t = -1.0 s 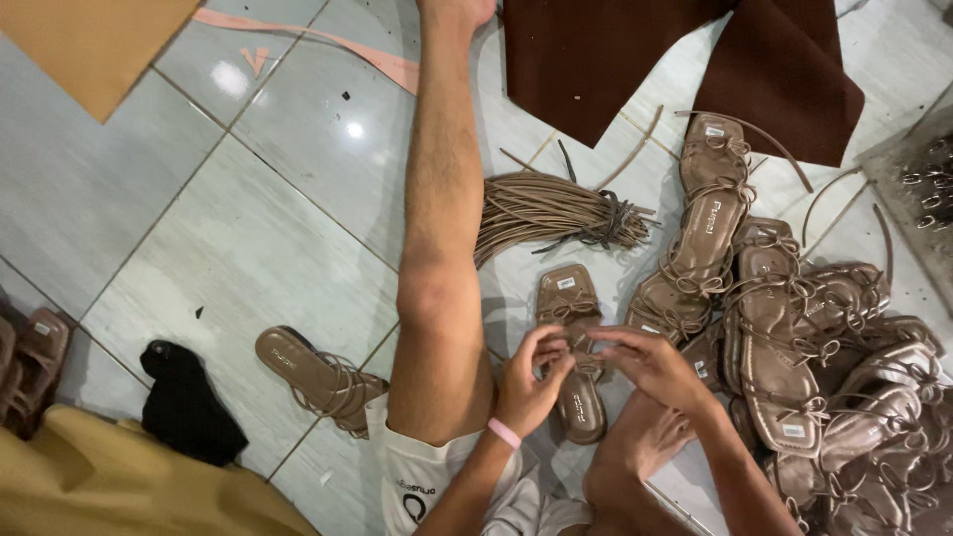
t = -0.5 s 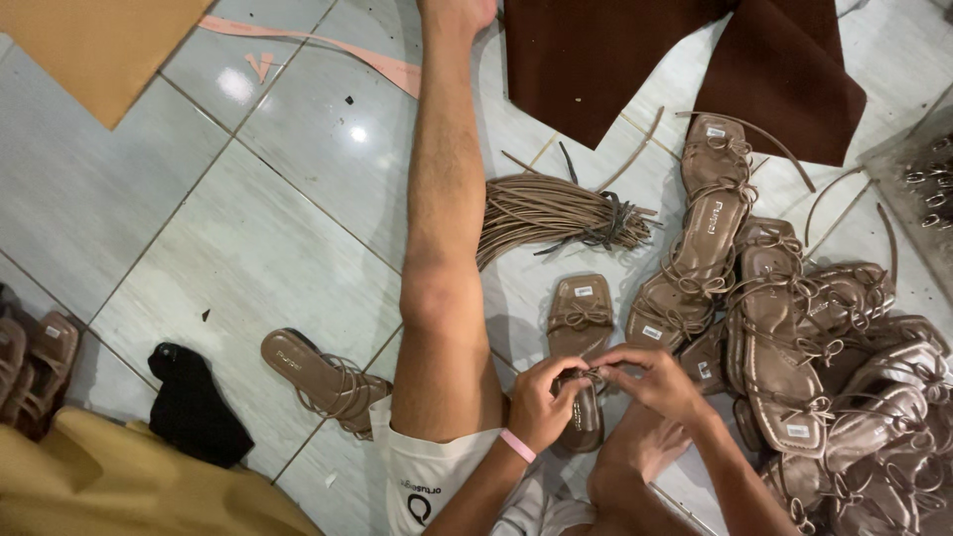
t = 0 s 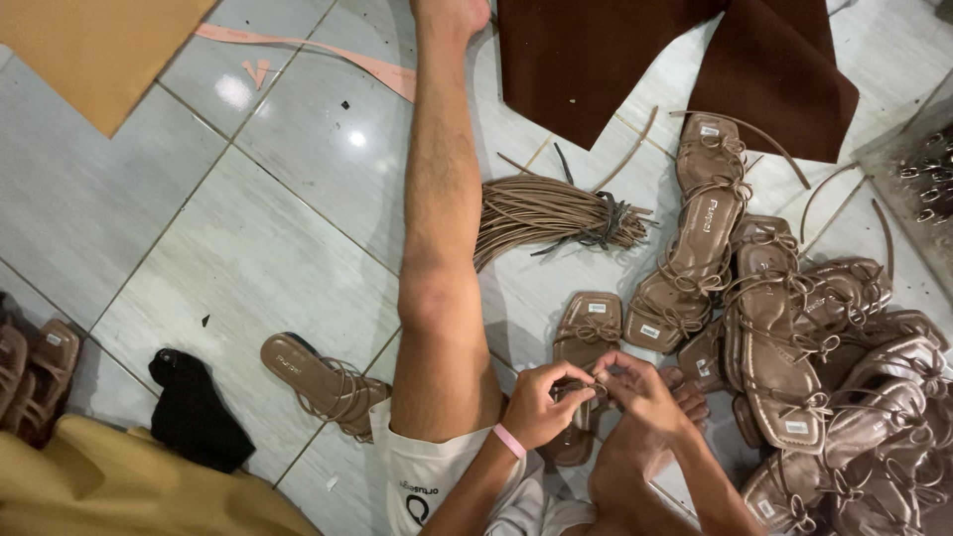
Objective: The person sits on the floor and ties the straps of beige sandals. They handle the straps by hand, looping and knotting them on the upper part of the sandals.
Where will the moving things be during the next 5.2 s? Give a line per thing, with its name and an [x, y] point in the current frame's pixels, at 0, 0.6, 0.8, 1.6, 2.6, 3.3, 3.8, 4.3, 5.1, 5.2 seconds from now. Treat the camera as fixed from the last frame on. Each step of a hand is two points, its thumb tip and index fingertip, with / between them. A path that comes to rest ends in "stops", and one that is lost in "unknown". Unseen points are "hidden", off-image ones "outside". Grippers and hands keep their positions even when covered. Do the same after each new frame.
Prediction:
left hand: [588, 394]/[586, 383] [590, 389]/[583, 377] [590, 390]/[585, 384] [580, 377]/[579, 376] [570, 368]/[572, 374] [567, 370]/[561, 373] [576, 397]/[565, 363] [567, 389]/[562, 359] [579, 401]/[569, 378] [580, 411]/[568, 367]
right hand: [602, 382]/[596, 375] [601, 382]/[592, 377] [597, 381]/[593, 379] [598, 394]/[597, 393] [599, 393]/[618, 380] [581, 396]/[589, 378] [597, 382]/[586, 357] [595, 382]/[597, 378] [603, 387]/[602, 369] [610, 396]/[600, 371]

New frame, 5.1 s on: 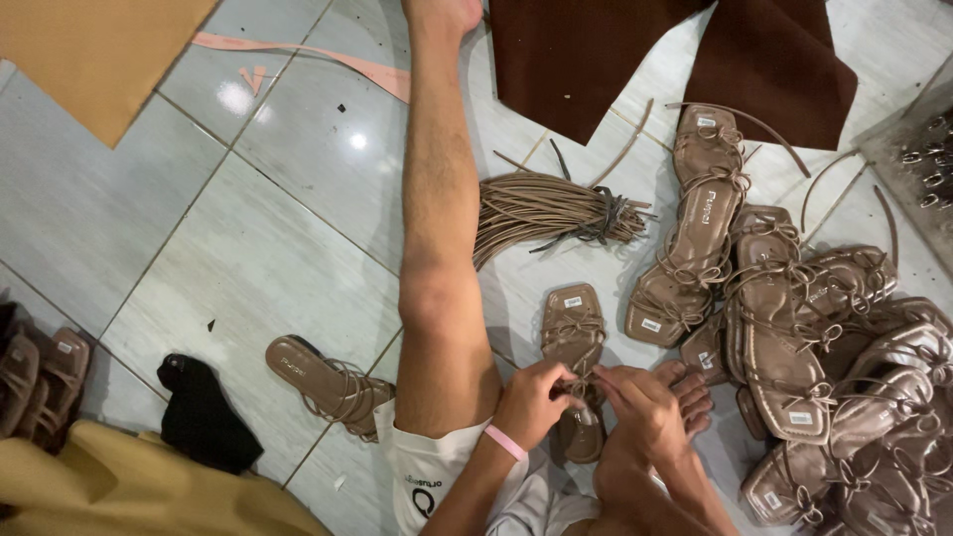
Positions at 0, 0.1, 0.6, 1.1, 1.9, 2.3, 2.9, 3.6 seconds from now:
left hand: [580, 400]/[570, 377] [582, 410]/[569, 365] [574, 366]/[581, 356] [583, 380]/[586, 381] [535, 329]/[533, 320] [557, 400]/[550, 342] [565, 396]/[557, 355] [567, 362]/[561, 366]
right hand: [604, 385]/[602, 367] [611, 395]/[600, 369] [611, 386]/[594, 363] [609, 387]/[603, 364] [624, 376]/[610, 346] [585, 389]/[571, 360] [588, 393]/[583, 361] [579, 385]/[585, 368]

